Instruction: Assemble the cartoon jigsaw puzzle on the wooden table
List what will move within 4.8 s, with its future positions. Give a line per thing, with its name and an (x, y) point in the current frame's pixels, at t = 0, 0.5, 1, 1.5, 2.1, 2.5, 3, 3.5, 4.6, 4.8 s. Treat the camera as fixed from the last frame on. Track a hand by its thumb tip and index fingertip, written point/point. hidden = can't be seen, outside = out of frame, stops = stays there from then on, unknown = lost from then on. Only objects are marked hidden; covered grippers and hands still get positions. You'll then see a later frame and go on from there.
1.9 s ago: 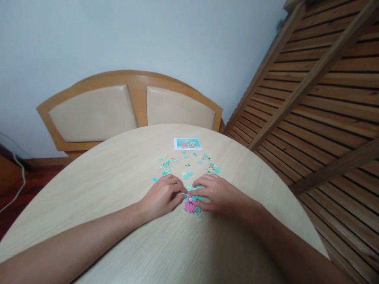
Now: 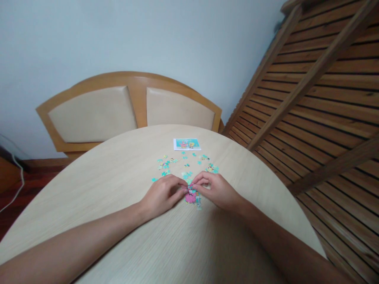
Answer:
teal and pink puzzle piece: (189, 187) (187, 188) (184, 190) (186, 190) (185, 191) (185, 192) (183, 193) (183, 194) hidden hidden
left hand: (188, 190)/(188, 189) (185, 188)/(186, 190) (182, 189)/(188, 189) (182, 190)/(187, 192) (182, 190)/(187, 193) (184, 192)/(188, 193) (182, 195)/(185, 194) (182, 196)/(185, 196) (185, 199)/(188, 199) (185, 199)/(188, 199)
right hand: (191, 187)/(191, 186) (187, 191)/(190, 192) (195, 206)/(189, 190) (196, 205)/(189, 190) (195, 207)/(188, 191) (195, 206)/(187, 191) (194, 207)/(188, 191) (194, 207)/(188, 191) (200, 179)/(196, 166) (200, 174)/(197, 162)

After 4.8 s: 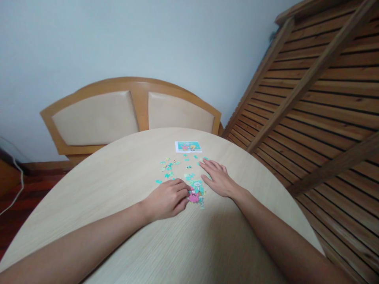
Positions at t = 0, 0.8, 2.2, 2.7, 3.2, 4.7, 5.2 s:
partly assembled puzzle with pink character: (197, 193) (197, 193) (195, 186) stops
yellow-green puzzle piece: hidden hidden (204, 209) (196, 213) (194, 208) (196, 204) (196, 204)
left hand: (189, 199)/(191, 200) (188, 199)/(192, 198) (185, 196)/(194, 189) (187, 197)/(195, 193) stops
right hand: (202, 176)/(198, 164) (205, 177)/(202, 175) (206, 213)/(204, 208) (199, 213)/(195, 218) (197, 214)/(197, 208) (202, 206)/(197, 202) (196, 210)/(198, 204)

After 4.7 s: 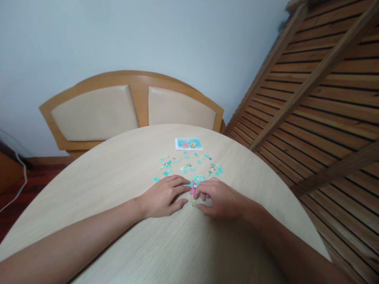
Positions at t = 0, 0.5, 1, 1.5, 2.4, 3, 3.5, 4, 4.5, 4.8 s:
left hand: (187, 202)/(193, 192) (186, 201)/(193, 192) (186, 202)/(193, 193) (186, 202)/(193, 192) (186, 201)/(193, 192) (186, 201)/(194, 192) (186, 201)/(194, 191) (190, 210)/(200, 199) (191, 215)/(197, 204) (194, 219)/(199, 203)
right hand: (201, 205)/(196, 201) (195, 209)/(196, 203) (195, 207)/(194, 201) (198, 208)/(194, 200) (197, 204)/(195, 200) (200, 203)/(197, 198) (203, 201)/(199, 196) (208, 200)/(199, 193) (205, 201)/(198, 196) (205, 201)/(197, 196)

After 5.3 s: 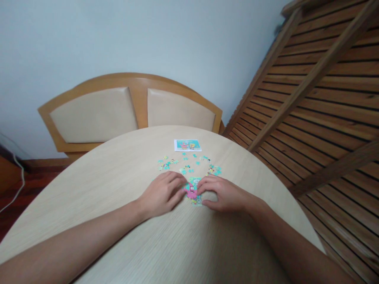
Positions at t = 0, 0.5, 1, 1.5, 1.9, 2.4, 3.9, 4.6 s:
pale multicolored puzzle piece: hidden hidden hidden (163, 169) (171, 169) (186, 189) (188, 186) (189, 199)
left hand: (184, 191)/(188, 185) (175, 178)/(175, 169) (164, 171)/(167, 164) (163, 169)/(167, 167) (170, 170)/(173, 168) (189, 192)/(186, 183) (187, 192)/(188, 185) (188, 202)/(190, 200)
right hand: (204, 202)/(196, 197) (204, 202)/(197, 197) (204, 202)/(197, 197) (205, 201)/(197, 198) (202, 198)/(197, 196) (188, 192)/(185, 190) (189, 191)/(188, 184) (199, 198)/(194, 190)

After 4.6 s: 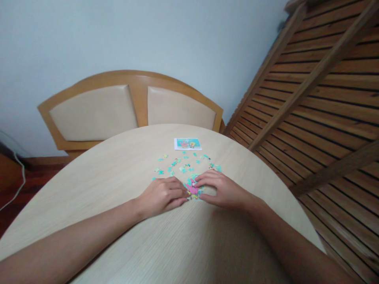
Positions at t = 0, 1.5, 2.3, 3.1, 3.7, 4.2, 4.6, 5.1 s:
partly assembled puzzle with pink character: (193, 189) (192, 193) (193, 192) (195, 195) (191, 198) stops
pale multicolored puzzle piece: (189, 197) (187, 202) hidden hidden (186, 209) stops
left hand: (187, 200)/(190, 198) (187, 206)/(189, 204) (187, 207)/(190, 206) (189, 214)/(197, 205) (180, 184)/(185, 178) (174, 176)/(178, 166) (179, 183)/(186, 179) (177, 181)/(183, 185)
right hand: (199, 196)/(194, 189) (194, 204)/(188, 195) (217, 173)/(213, 170) (208, 179)/(207, 168) (215, 170)/(212, 166) (210, 175)/(205, 173) (197, 184)/(189, 178) (187, 195)/(182, 180)

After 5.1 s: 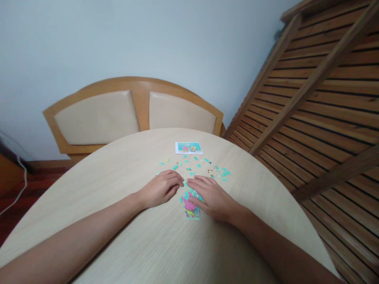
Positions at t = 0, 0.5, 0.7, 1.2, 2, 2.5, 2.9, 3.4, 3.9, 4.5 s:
left hand: (178, 186)/(184, 189) (178, 188)/(188, 188) (179, 188)/(188, 187) (175, 181)/(177, 173) (173, 180)/(176, 173) (161, 179)/(159, 181) (159, 184)/(162, 184) (166, 172)/(168, 163) (169, 177)/(174, 173) (179, 188)/(185, 180)
right hand: (188, 200)/(183, 185) (189, 198)/(184, 186) (190, 194)/(186, 183) (196, 187)/(192, 177) (196, 195)/(193, 181) (199, 194)/(196, 179) (200, 196)/(196, 181) (198, 197)/(195, 182) (195, 202)/(191, 184) (191, 205)/(188, 185)

